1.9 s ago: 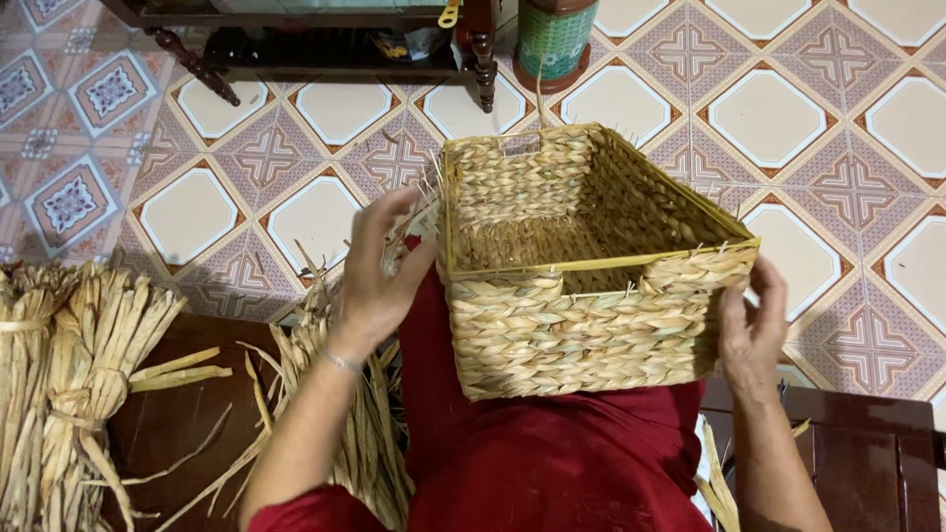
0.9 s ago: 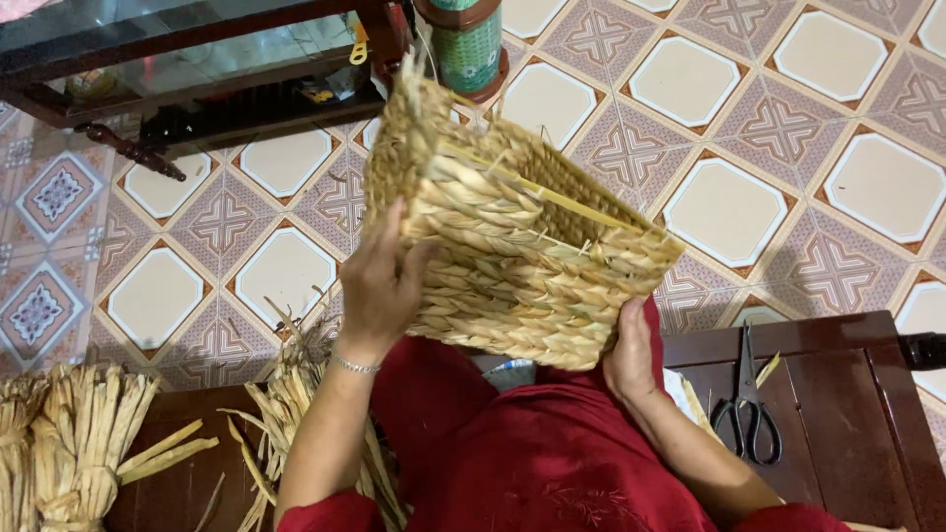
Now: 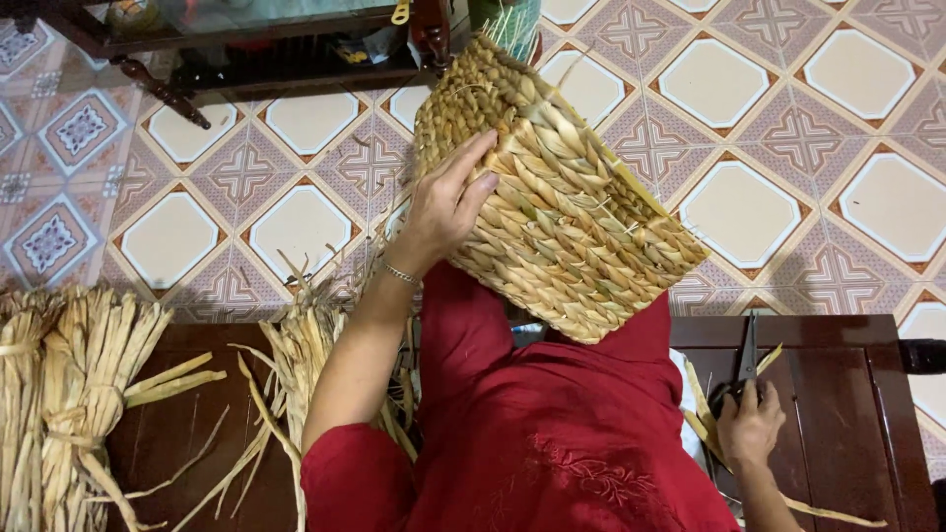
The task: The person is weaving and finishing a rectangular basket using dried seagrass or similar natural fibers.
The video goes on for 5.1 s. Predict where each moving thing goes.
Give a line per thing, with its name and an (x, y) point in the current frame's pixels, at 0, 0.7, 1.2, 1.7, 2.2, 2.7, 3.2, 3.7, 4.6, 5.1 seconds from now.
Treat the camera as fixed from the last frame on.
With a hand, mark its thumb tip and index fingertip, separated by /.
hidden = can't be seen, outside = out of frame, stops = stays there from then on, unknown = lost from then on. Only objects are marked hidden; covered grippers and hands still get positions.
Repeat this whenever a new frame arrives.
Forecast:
rectangular woven seagrass basket: (547, 199) (540, 200) (536, 199) (529, 201) (525, 200) (537, 210) (519, 214) (457, 175) (460, 141) (453, 140)
large black scissors: (745, 377) (776, 348) (717, 245) (643, 162) (617, 139) (698, 121) (699, 181) (639, 186) (601, 186) (571, 192)
dried seagrass strand: (705, 424) (803, 371) (663, 390) stops
left hand: (489, 179)/(489, 134) (496, 206)/(467, 153) (495, 207)/(463, 155) (497, 209)/(465, 157) (496, 208)/(464, 157) (397, 200)/(421, 200) (392, 249)/(414, 239) (377, 251)/(363, 219) (442, 226)/(405, 198) (470, 238)/(437, 192)
right hand: (727, 398)/(747, 382) (770, 366)/(763, 374) (675, 308)/(682, 258) (647, 222)/(634, 192) (627, 218)/(625, 187) (677, 197)/(705, 170) (672, 258)/(686, 242) (618, 247)/(624, 234) (631, 240)/(623, 243) (652, 272)/(612, 261)

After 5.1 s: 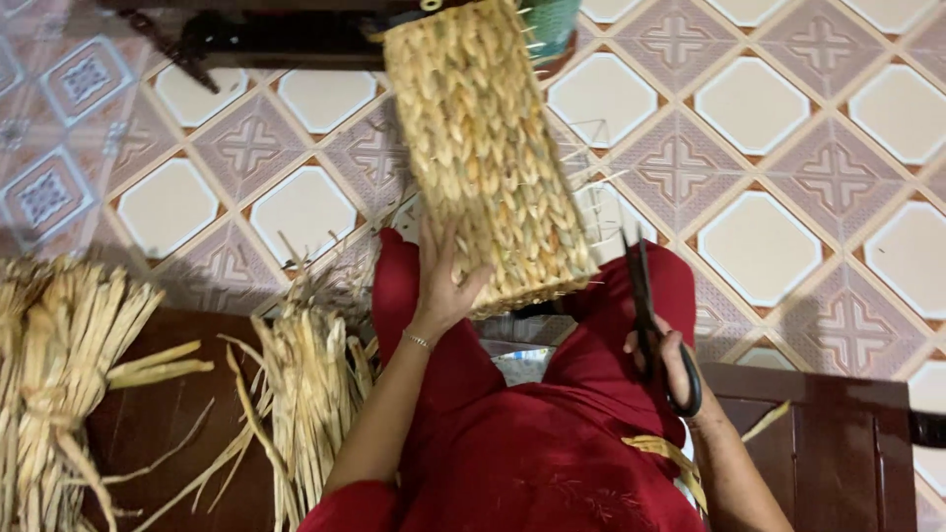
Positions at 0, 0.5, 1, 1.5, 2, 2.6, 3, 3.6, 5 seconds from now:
large black scissors: (647, 322) (620, 293) (617, 292) (614, 289) (609, 255) (603, 235) (599, 225) (596, 201) (575, 150)
left hand: (492, 265)/(464, 212) (491, 268)/(455, 224) stops
right hand: (682, 333)/(637, 307) (636, 305)/(613, 286) (624, 302)/(611, 308) (616, 301)/(612, 303) (613, 268)/(609, 263) (610, 245)/(611, 232) (604, 237)/(598, 242) (607, 206)/(603, 226) (584, 144)/(576, 170)

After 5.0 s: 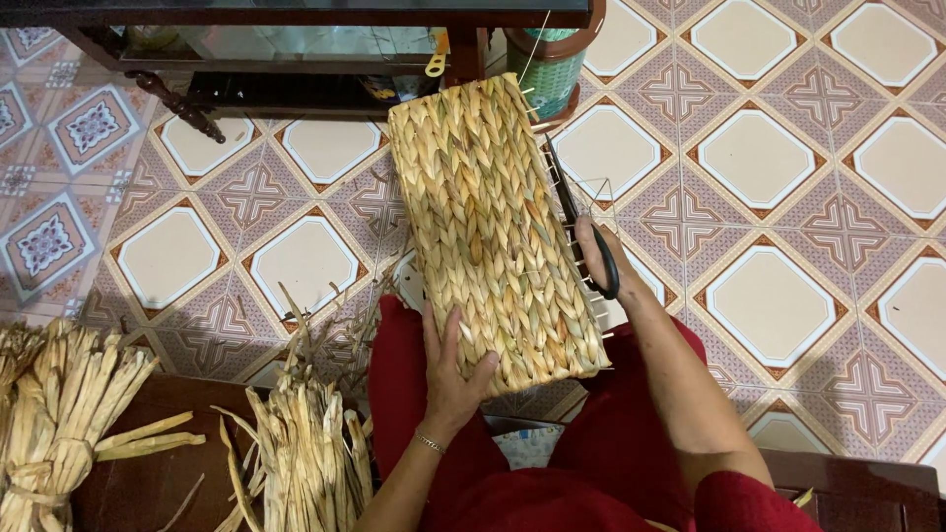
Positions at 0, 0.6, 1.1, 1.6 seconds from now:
large black scissors: (573, 219) (573, 219) (567, 199) (576, 200)
right hand: (582, 216)/(575, 236) (578, 223)/(579, 247) (576, 196)/(560, 218) (594, 188)/(565, 206)

